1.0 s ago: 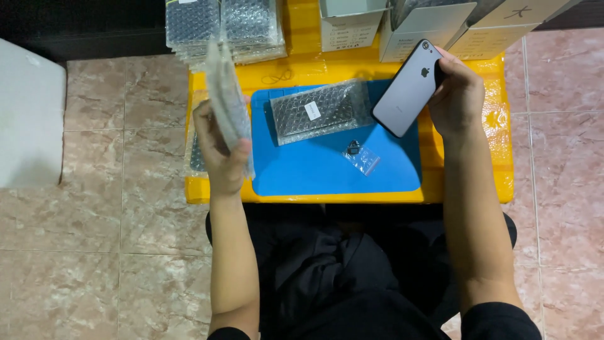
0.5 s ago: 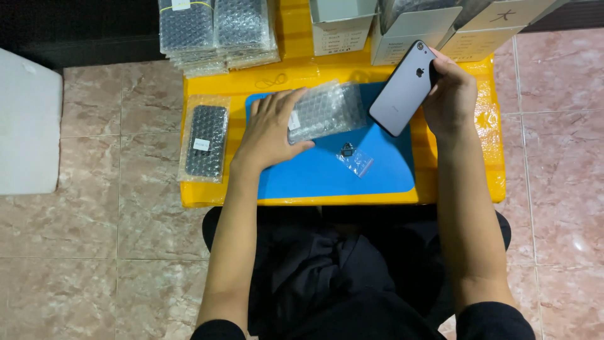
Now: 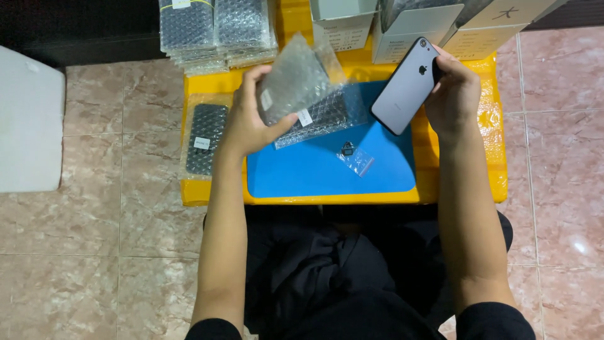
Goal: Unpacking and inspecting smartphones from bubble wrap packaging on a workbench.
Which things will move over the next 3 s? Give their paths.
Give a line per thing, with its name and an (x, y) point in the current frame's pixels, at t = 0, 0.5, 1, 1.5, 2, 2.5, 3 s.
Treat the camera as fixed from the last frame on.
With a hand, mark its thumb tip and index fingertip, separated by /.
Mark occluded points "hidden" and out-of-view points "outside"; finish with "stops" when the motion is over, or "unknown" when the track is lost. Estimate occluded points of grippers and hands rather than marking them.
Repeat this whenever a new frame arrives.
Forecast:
bunch of bubble wrap packets: (294, 81) (316, 101) (276, 70) (323, 87) (282, 75) (298, 70) (332, 88)
bubble-wrapped dark phone with white label: (321, 115) (321, 115) (321, 115) (312, 102) (304, 89) (323, 89) hidden
left hand: (296, 120)/(273, 72) (308, 135)/(304, 85) (282, 98)/(266, 62) (320, 122)/(303, 74) (292, 108)/(251, 68) (306, 107)/(273, 59) (320, 123)/(314, 71)
right hand: (437, 58)/(425, 47) (436, 57)/(424, 46) (437, 57)/(425, 44) (436, 58)/(426, 45) (438, 56)/(428, 43) (444, 55)/(433, 41) (454, 52)/(443, 37)

